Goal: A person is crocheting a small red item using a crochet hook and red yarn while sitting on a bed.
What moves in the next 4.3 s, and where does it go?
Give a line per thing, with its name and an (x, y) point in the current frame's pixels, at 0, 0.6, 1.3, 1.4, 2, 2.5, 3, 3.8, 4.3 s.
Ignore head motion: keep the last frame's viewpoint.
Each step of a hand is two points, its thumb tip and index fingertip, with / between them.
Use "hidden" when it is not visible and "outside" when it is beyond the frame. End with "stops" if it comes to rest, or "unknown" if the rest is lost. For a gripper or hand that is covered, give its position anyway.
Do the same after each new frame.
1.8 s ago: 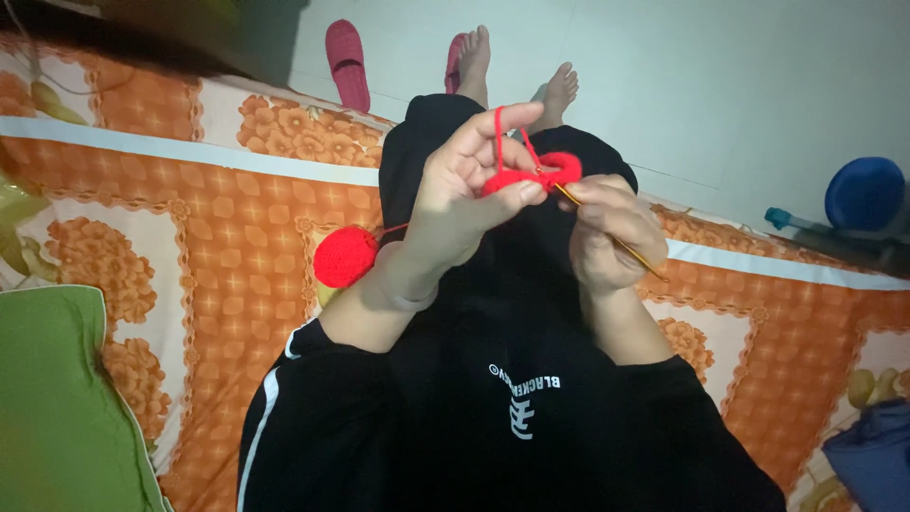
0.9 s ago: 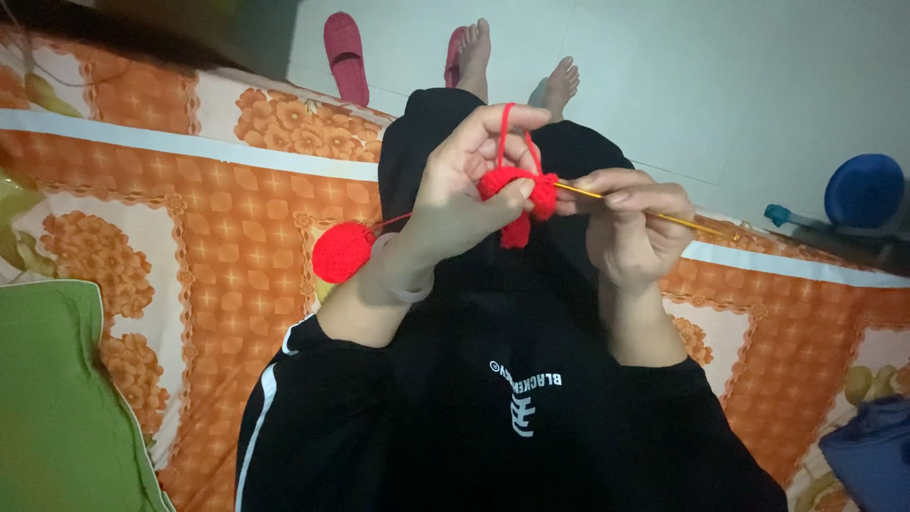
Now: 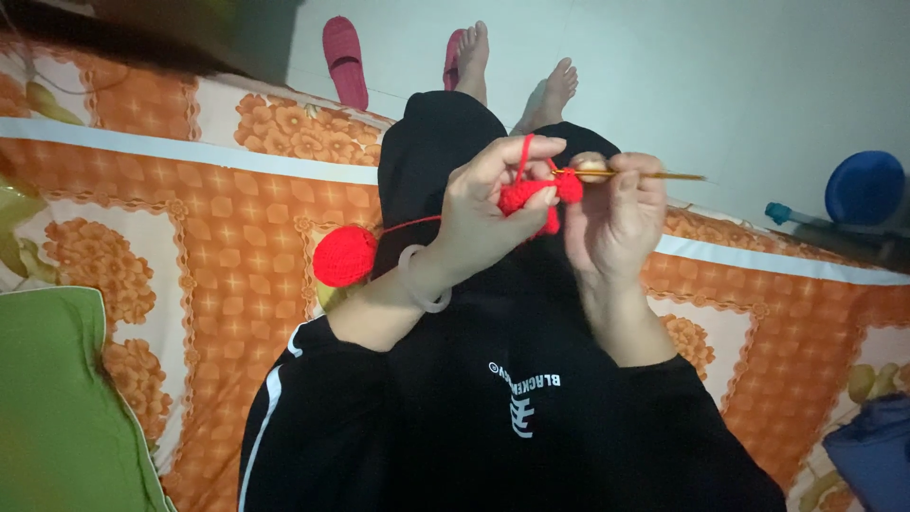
gold crochet hook: (627, 175) (620, 226) (651, 214) (657, 217) (673, 201) (665, 233) (675, 199) (636, 187) (656, 161)
red crocheted piece: (540, 196) (551, 184) (534, 203) (532, 203) (526, 207) (524, 197) (518, 201) (542, 199) (565, 216)
left hand: (554, 189)/(556, 140) (564, 192)/(554, 143) (560, 198)/(554, 134) (557, 195)/(553, 135) (545, 210)/(568, 163) (548, 198)/(566, 146) (539, 207)/(570, 171) (561, 198)/(567, 145) (531, 210)/(556, 166)
right hand: (627, 171)/(613, 164) (589, 211)/(597, 203) (630, 199)/(622, 199) (634, 204)/(623, 201) (652, 194)/(631, 197) (635, 215)/(621, 215) (646, 191)/(627, 197) (614, 183)/(609, 187) (646, 162)/(642, 162)

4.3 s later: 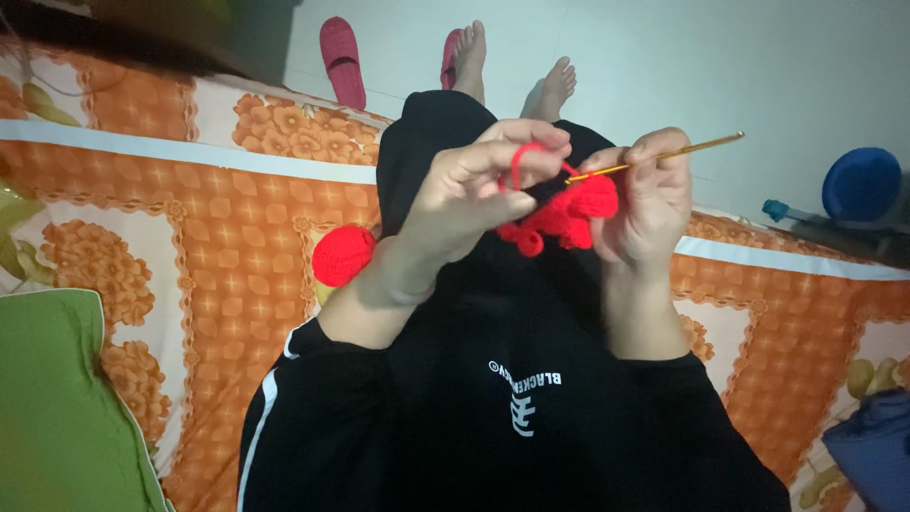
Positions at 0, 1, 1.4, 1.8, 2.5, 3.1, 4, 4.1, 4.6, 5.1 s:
gold crochet hook: (654, 158) (639, 232) (641, 237) (639, 235) (638, 239) (627, 299) (582, 296) (581, 294) (568, 295) (572, 288)
red crocheted piece: (564, 213) (547, 270) (535, 262) (525, 250) (521, 250) (522, 253) (535, 251) (536, 248) (543, 237) (537, 242)
left hand: (531, 206)/(555, 163) (549, 246)/(561, 213) (536, 251)/(540, 204) (536, 251)/(534, 194) (529, 254)/(523, 191) (531, 262)/(516, 197) (531, 270)/(520, 198) (530, 272)/(519, 197) (534, 257)/(514, 192) (528, 259)/(511, 195)
right hand: (645, 158)/(641, 159) (625, 231)/(608, 232) (620, 237)/(602, 235) (621, 236)/(602, 230) (622, 240)/(606, 236) (593, 282)/(576, 270) (554, 274)/(551, 276) (556, 272)/(552, 272) (546, 276)/(542, 277) (554, 278)/(547, 271)

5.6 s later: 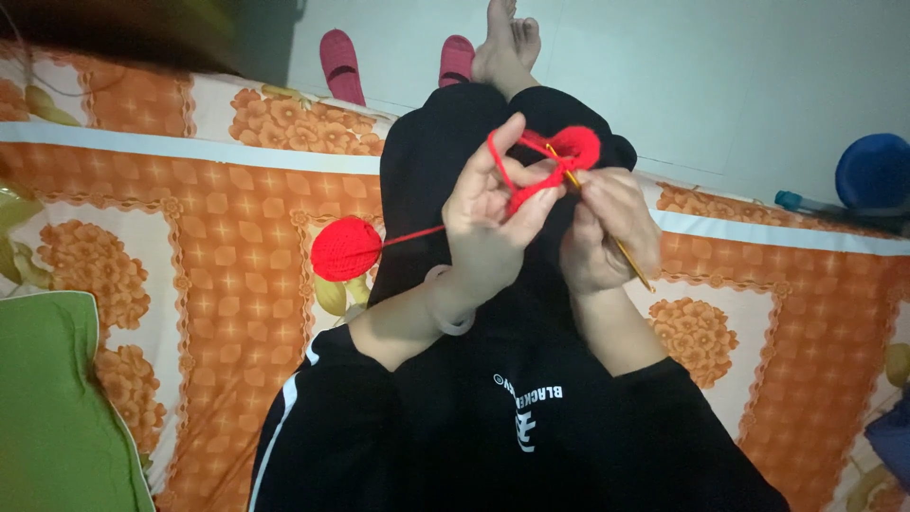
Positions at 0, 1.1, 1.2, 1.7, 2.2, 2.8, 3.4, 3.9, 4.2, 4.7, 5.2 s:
gold crochet hook: (600, 218) (617, 240) (633, 236) (648, 184) (613, 208) (620, 186) (612, 201) (640, 171) (631, 190) (617, 235) (623, 222)
red crocheted piece: (557, 164) (516, 191) (518, 194) (525, 208) (537, 216) (540, 214) (538, 211) (562, 221) (570, 224) (559, 223) (558, 235)
left hand: (558, 189)/(516, 121) (534, 198)/(522, 127) (535, 199)/(528, 129) (540, 207)/(549, 148) (539, 201)/(542, 146) (547, 204)/(551, 155) (550, 209)/(556, 157) (518, 226)/(541, 207) (562, 206)/(547, 136) (563, 196)/(535, 137) (554, 199)/(539, 124)
right hand: (581, 205)/(580, 188) (591, 217)/(575, 227) (597, 214)/(583, 221) (624, 185)/(605, 191) (577, 200)/(578, 199) (603, 181)/(592, 179) (578, 200)/(572, 196) (621, 178)/(616, 181) (613, 186)/(606, 187) (575, 212)/(586, 208) (591, 207)/(594, 205)

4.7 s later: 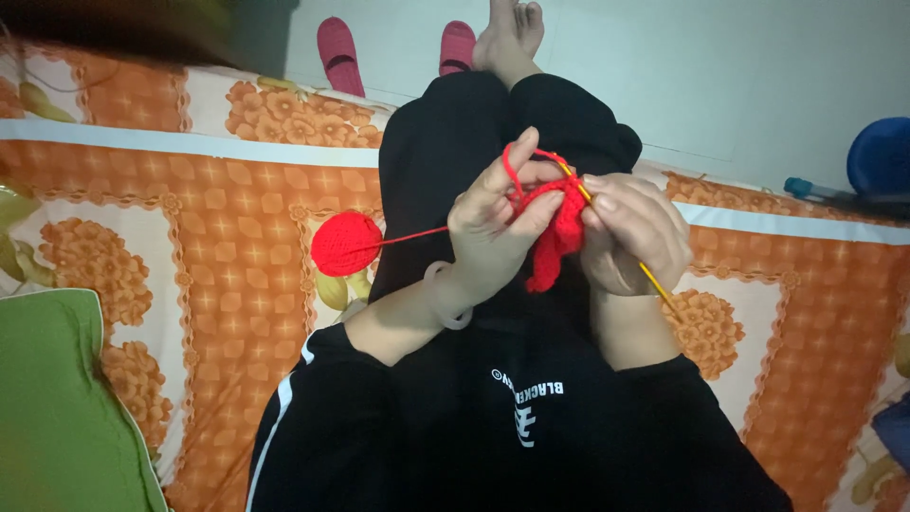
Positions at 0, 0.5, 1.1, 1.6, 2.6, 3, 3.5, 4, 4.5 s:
gold crochet hook: (619, 236) (626, 222) (652, 219) (672, 220) (660, 232) (645, 163) (615, 182) (640, 173) (636, 165)
red crocheted piece: (559, 223) (558, 235) (544, 215) (531, 213) (519, 223) (517, 217) (531, 202) (530, 214) (522, 195)
left hand: (563, 194)/(534, 134) (554, 198)/(539, 120) (549, 203)/(536, 118) (548, 217)/(555, 143) (532, 235)/(568, 173) (528, 229)/(566, 180) (557, 204)/(551, 139) (538, 190)/(536, 144) (540, 193)/(536, 142)
right hand: (575, 212)/(587, 208) (592, 206)/(595, 204) (612, 203)/(605, 209) (628, 200)/(614, 214) (594, 213)/(585, 226) (603, 179)/(589, 187) (595, 183)/(585, 180) (613, 171)/(603, 168) (615, 164)/(602, 160)

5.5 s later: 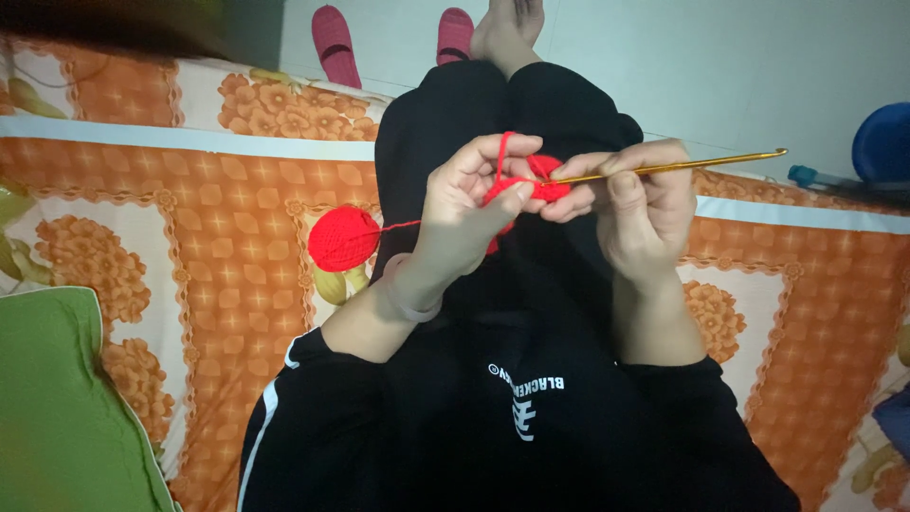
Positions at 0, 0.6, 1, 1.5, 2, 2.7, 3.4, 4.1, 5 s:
gold crochet hook: (663, 168) (650, 211) (659, 182) (658, 197) (630, 234) (595, 234) (584, 233) (592, 221) (623, 216)
red crocheted piece: (523, 185) (522, 176) (517, 189) (516, 184) (526, 177) (532, 174) (541, 164) (531, 168) (497, 181)
left hand: (532, 185)/(532, 142) (537, 186)/(527, 132) (528, 185)/(526, 132) (533, 186)/(529, 131) (537, 187)/(523, 126) (534, 194)/(509, 132) (540, 195)/(514, 139) (529, 186)/(519, 121) (512, 178)/(525, 142)
right hand: (629, 170)/(615, 164) (607, 192)/(581, 182) (620, 177)/(600, 175) (614, 185)/(593, 182) (588, 191)/(573, 190) (554, 211)/(565, 204) (554, 202)/(565, 207) (560, 206)/(572, 202) (599, 204)/(590, 204)

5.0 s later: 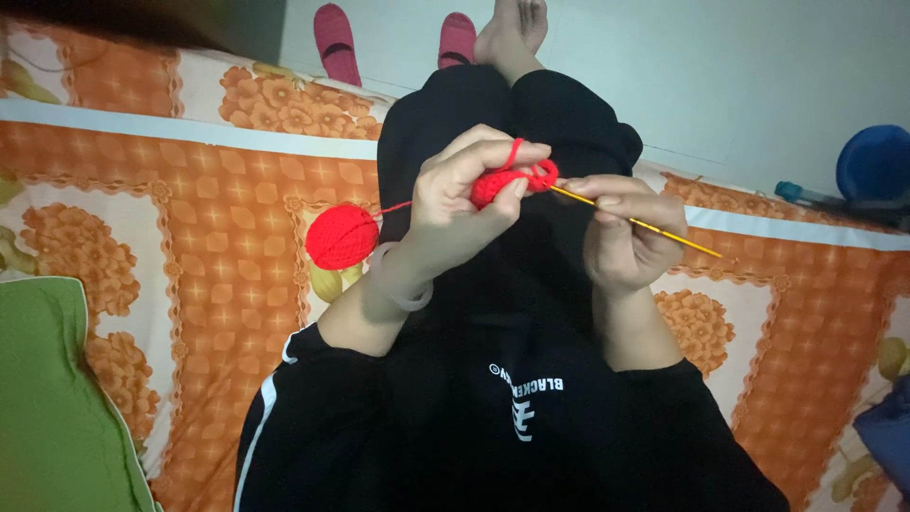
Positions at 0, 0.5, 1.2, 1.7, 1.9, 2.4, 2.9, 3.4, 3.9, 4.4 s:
gold crochet hook: (633, 220) (603, 182) (638, 208) (644, 207) (651, 189) (638, 196) (629, 235) (642, 214) (643, 218) (666, 220)
red crocheted piece: (512, 182) (520, 187) (552, 223) (558, 224) (567, 220) (568, 219) (556, 215) (568, 217) (543, 196) (534, 200)
left hand: (526, 179)/(541, 144) (539, 197)/(552, 153) (566, 212)/(562, 160) (544, 210)/(559, 166) (520, 228)/(542, 217) (559, 200)/(546, 124) (565, 200)/(547, 138) (573, 195)/(556, 121) (564, 196)/(544, 111) (553, 201)/(555, 123)
right hand: (609, 208)/(600, 208) (602, 177)/(601, 179) (604, 194)/(608, 197) (595, 199)/(610, 191) (617, 188)/(628, 187) (603, 185)/(617, 186) (576, 198)/(601, 208) (602, 187)/(619, 194) (587, 191)/(604, 198) (614, 202)/(613, 205)

